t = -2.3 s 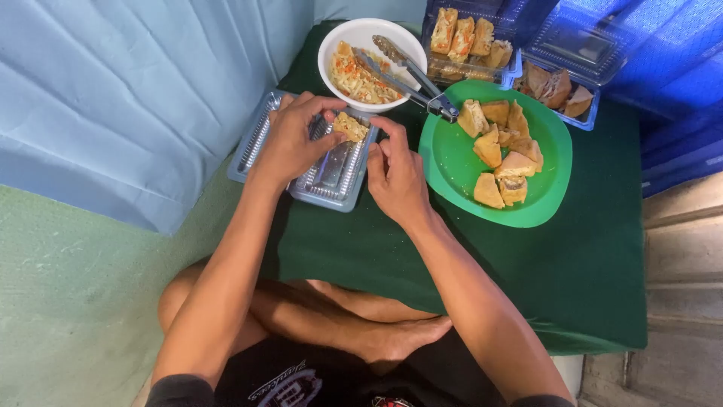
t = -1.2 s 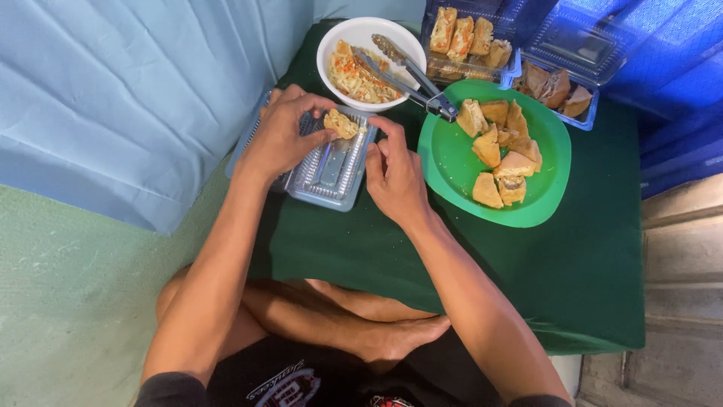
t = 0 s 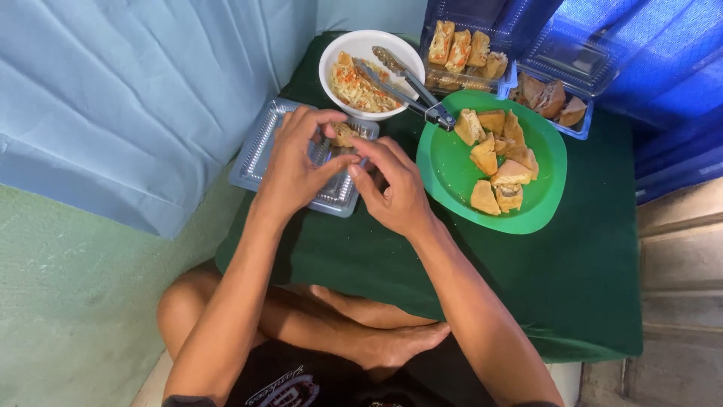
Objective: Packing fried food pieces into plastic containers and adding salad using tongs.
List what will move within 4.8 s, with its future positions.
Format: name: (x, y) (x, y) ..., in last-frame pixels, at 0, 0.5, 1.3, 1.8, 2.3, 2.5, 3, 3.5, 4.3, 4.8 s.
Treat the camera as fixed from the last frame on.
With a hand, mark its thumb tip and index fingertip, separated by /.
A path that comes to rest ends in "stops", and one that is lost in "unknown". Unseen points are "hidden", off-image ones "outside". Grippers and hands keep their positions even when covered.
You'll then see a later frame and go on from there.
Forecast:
left hand: (359, 162)/(346, 119) (336, 142)/(348, 141) (301, 153)/(316, 144) (335, 150)/(337, 151) (315, 155)/(336, 140) (322, 160)/(340, 181) (304, 157)/(324, 175) (315, 161)/(323, 174) (314, 152)/(321, 127) (425, 139)/(401, 90)
right hand: (353, 165)/(349, 140) (393, 145)/(377, 139) (373, 148)/(387, 184) (377, 150)/(369, 148) (391, 146)/(384, 158) (394, 145)/(376, 132) (377, 142)/(371, 163) (381, 147)/(369, 138) (392, 151)/(372, 117) (411, 128)/(405, 87)

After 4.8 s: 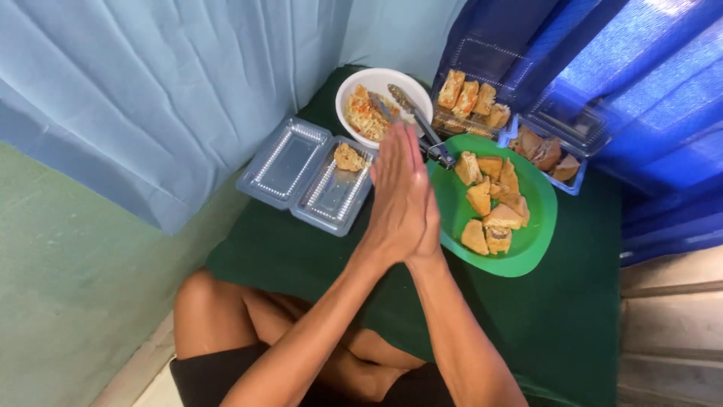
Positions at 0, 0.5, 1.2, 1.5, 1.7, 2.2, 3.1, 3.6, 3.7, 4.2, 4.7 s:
slit fried tofu piece: (468, 168) (468, 168) (468, 168) (468, 168) (468, 168) (505, 143) (401, 170) (397, 177) stops
left hand: (420, 177)/(404, 131) (428, 191)/(419, 135) (396, 175)/(404, 180) (428, 194)/(441, 171) (429, 195)/(446, 180) (425, 192)/(440, 176) (395, 184)/(401, 150) (389, 181)/(404, 151) (389, 183)/(400, 148) (385, 182)/(396, 165) (386, 181)/(397, 168)
right hand: (409, 166)/(408, 129) (398, 175)/(392, 141) (431, 169)/(417, 184) (508, 159)/(501, 149) (490, 177)/(487, 174) (503, 158)/(507, 155) (407, 172)/(418, 159) (405, 176)/(409, 157) (405, 175)/(409, 156) (405, 179)/(404, 165) (409, 177)/(403, 166)

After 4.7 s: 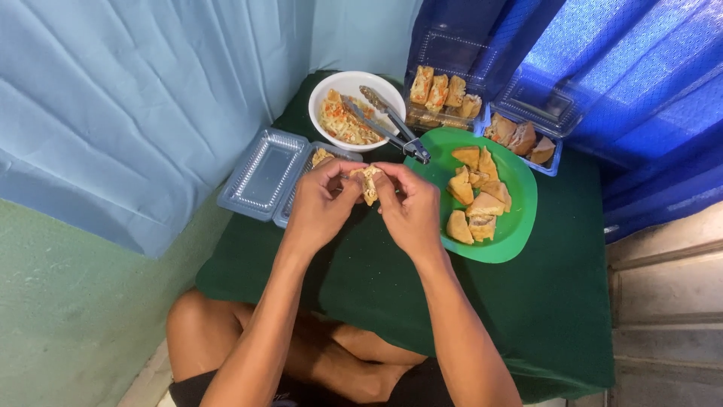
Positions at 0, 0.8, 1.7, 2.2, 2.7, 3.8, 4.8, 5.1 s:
slit fried tofu piece: (368, 183) (370, 183) (371, 175) (363, 179) (365, 180) (366, 183) (289, 153) (293, 156)
left hand: (357, 184)/(367, 170) (362, 194)/(368, 161) (374, 194)/(363, 169) (361, 190)/(363, 164) (358, 184)/(358, 162) (348, 183)/(354, 164) (281, 165)/(275, 159) (284, 168)/(284, 164)
right hand: (379, 178)/(372, 168) (376, 182)/(378, 168) (382, 176)/(381, 168) (364, 191)/(375, 162) (373, 184)/(379, 159) (379, 176)/(373, 167) (352, 184)/(347, 169) (350, 185)/(340, 168)

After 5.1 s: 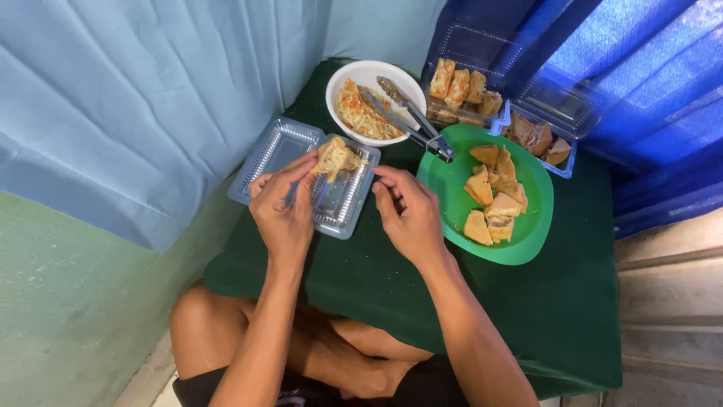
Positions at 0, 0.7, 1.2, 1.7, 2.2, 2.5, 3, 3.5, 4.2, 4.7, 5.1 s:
slit fried tofu piece: (332, 157) (315, 150) (315, 153) (317, 154) (318, 156) (320, 155) (320, 153) (345, 77) (335, 74) (332, 76) (324, 69)
metal tongs: (410, 120) (412, 107) (420, 78) (425, 75) (407, 92) (425, 86) (409, 89) (448, 71) (409, 95) (420, 114) (422, 115)
left hand: (317, 168)/(317, 164) (302, 164)/(298, 161) (304, 166)/(299, 162) (307, 168)/(301, 164) (307, 171)/(302, 164) (309, 168)/(304, 163) (308, 168)/(305, 164) (330, 73)/(335, 65) (315, 64)/(322, 56) (314, 67)/(322, 63) (303, 68)/(311, 57)
right hand: (380, 186)/(372, 169) (435, 132)/(445, 113) (439, 54)/(450, 55) (428, 61)/(436, 51) (415, 76)/(419, 62) (429, 68)/(443, 54) (425, 70)/(434, 64) (461, 44)/(473, 38) (421, 68)/(425, 69) (425, 100)/(430, 94) (432, 101)/(437, 105)

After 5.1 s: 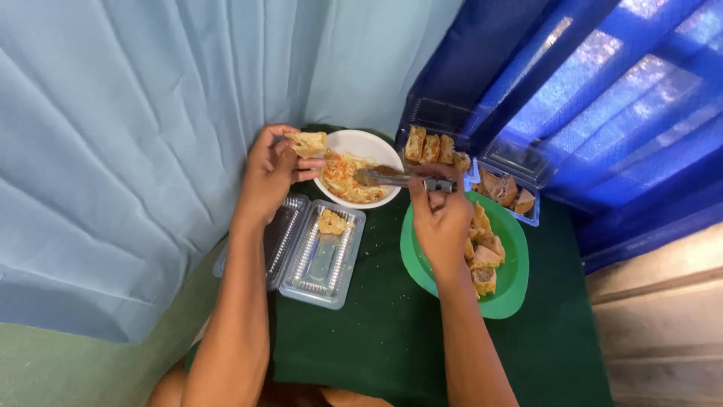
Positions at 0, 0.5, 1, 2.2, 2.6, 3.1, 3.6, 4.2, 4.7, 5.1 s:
slit fried tofu piece: (308, 144) (312, 142) (316, 145) (314, 158) (317, 162) (314, 157) (314, 154) (315, 155) (314, 156) (320, 160)
metal tongs: (403, 180) (416, 172) (420, 176) (408, 175) (390, 180) (424, 170) (422, 173) (400, 180) (406, 171) (396, 177)
left hand: (288, 144)/(295, 133) (292, 141)/(299, 135) (305, 148)/(305, 138) (296, 142)/(305, 148) (299, 144)/(309, 154) (296, 142)/(307, 153) (297, 141)/(303, 149) (298, 143)/(303, 151) (297, 145)/(304, 151) (303, 148)/(316, 155)
right hand: (414, 176)/(419, 179) (429, 174)/(438, 178) (426, 177)/(437, 171) (415, 181)/(425, 168) (408, 178)/(410, 185) (435, 172)/(446, 171) (434, 180)/(443, 175) (409, 186)/(417, 176) (435, 179)/(442, 171) (417, 181)/(425, 174)

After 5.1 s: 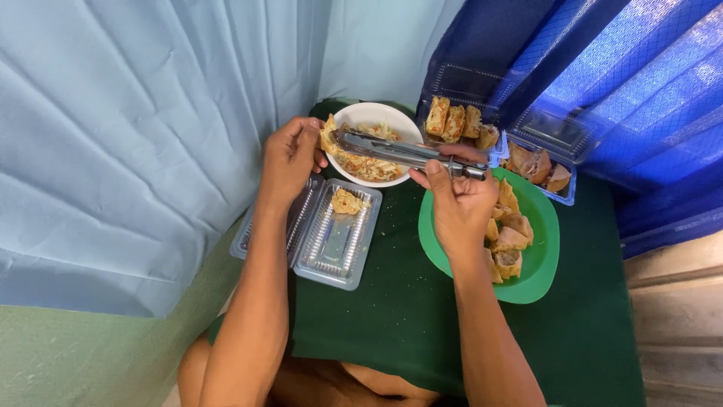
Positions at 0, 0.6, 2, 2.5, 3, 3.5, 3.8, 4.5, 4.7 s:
metal tongs: (409, 154) (410, 158) (421, 147) (423, 145) (409, 153) (420, 145) (407, 151) (430, 142) (424, 150)
right hand: (432, 158)/(442, 150) (429, 165)/(441, 152) (446, 157)/(456, 146) (446, 152)/(460, 142) (418, 163)/(426, 152) (454, 152)/(466, 143) (431, 156)/(445, 144) (457, 152)/(469, 141) (437, 154)/(448, 145)

